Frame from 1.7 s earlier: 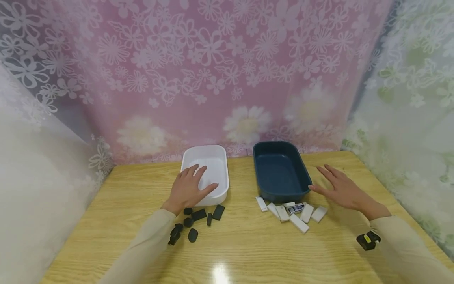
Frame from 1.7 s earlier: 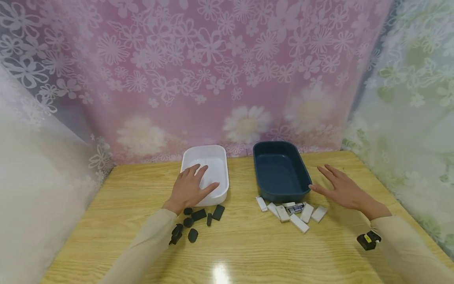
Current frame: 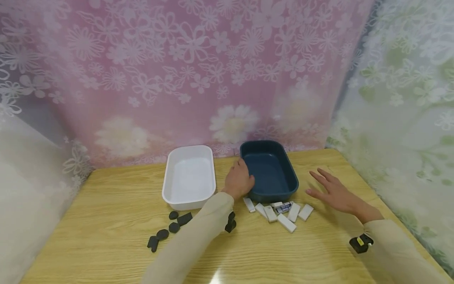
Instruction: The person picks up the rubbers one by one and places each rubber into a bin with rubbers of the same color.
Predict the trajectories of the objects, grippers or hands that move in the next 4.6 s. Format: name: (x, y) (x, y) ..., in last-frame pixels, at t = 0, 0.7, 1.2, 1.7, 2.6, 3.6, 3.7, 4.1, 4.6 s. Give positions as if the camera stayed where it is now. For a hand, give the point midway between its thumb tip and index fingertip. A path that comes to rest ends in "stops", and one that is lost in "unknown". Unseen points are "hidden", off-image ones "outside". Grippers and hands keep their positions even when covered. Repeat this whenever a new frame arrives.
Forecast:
white rectangular eraser: (306, 212) (306, 212) (306, 212) (306, 215) (298, 189) (263, 176) (262, 178) (260, 181) (262, 181)
left hand: (252, 166) (248, 168) (248, 169) (249, 170) (253, 176) stops
right hand: (314, 181) (311, 188) (306, 209) (307, 216) (302, 192) (268, 178) (267, 179) (265, 183) (278, 186)

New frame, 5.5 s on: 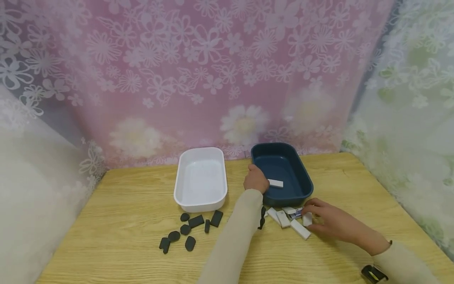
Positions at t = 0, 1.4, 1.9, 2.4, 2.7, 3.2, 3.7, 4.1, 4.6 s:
white rectangular eraser: (307, 219) (283, 170) stops
long white eraser: (300, 229) (300, 229) (300, 229) (300, 229) (300, 229) (300, 229) (301, 226) (300, 193) (281, 185)
right hand: (308, 221) (284, 172) (281, 173) (293, 169) (303, 185) (302, 225) (305, 228) (304, 196) (287, 187)

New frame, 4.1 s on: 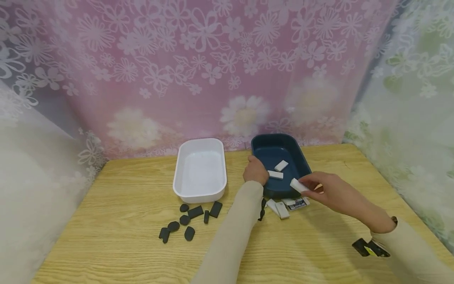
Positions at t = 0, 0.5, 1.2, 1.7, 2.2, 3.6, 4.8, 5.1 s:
long white eraser: (299, 186) (280, 178) (271, 183) stops
small white eraser: (289, 202) (289, 202) (289, 202) (289, 202) (289, 202) (294, 199) (285, 170) (285, 172)
right hand: (303, 189) (287, 180) (279, 183) (287, 179) (298, 202) (301, 199) (293, 175) (293, 176)

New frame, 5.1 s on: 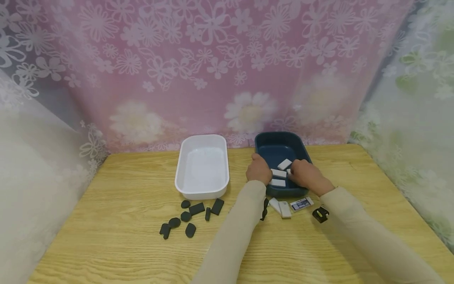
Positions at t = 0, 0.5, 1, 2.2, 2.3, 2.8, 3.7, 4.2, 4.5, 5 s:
white eraser with blue label: (302, 204) (302, 204) (302, 204) (303, 184) (299, 176) (280, 155) (272, 163) stops
right hand: (298, 176) (299, 181) (305, 209) (306, 185) (301, 176) (284, 155) (270, 161) (290, 147) (306, 146) (310, 152)

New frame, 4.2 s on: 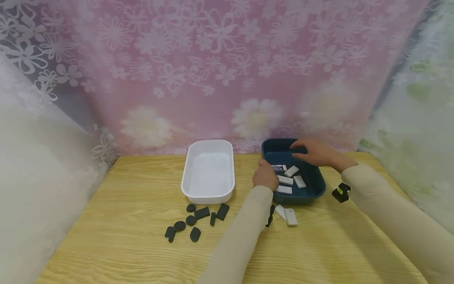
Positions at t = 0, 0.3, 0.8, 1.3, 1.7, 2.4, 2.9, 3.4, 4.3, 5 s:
white rectangular eraser: hidden hidden hidden (269, 206) (269, 206) (271, 182) (273, 164) (285, 168) hidden (279, 175)
left hand: (274, 172) (275, 172) (274, 171) (266, 164) (267, 190) (270, 199) (276, 166) (287, 168) (295, 173) (303, 220)
right hand: (295, 152) (311, 151) (315, 158) stops

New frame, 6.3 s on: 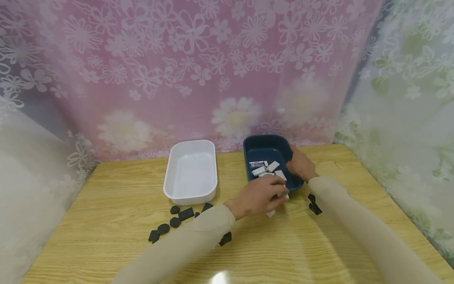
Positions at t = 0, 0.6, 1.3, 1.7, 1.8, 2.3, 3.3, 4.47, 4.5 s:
white eraser with small mark: (285, 196) (275, 176) hidden hidden hidden (268, 181) stops
long white eraser: (270, 213) (270, 213) (270, 213) (270, 213) (270, 213) (270, 213) (273, 211) (281, 167) (281, 169)
left hand: (291, 197) (284, 180) (280, 181) (286, 180) (285, 186) (277, 210) (277, 211) (287, 167) (288, 167)

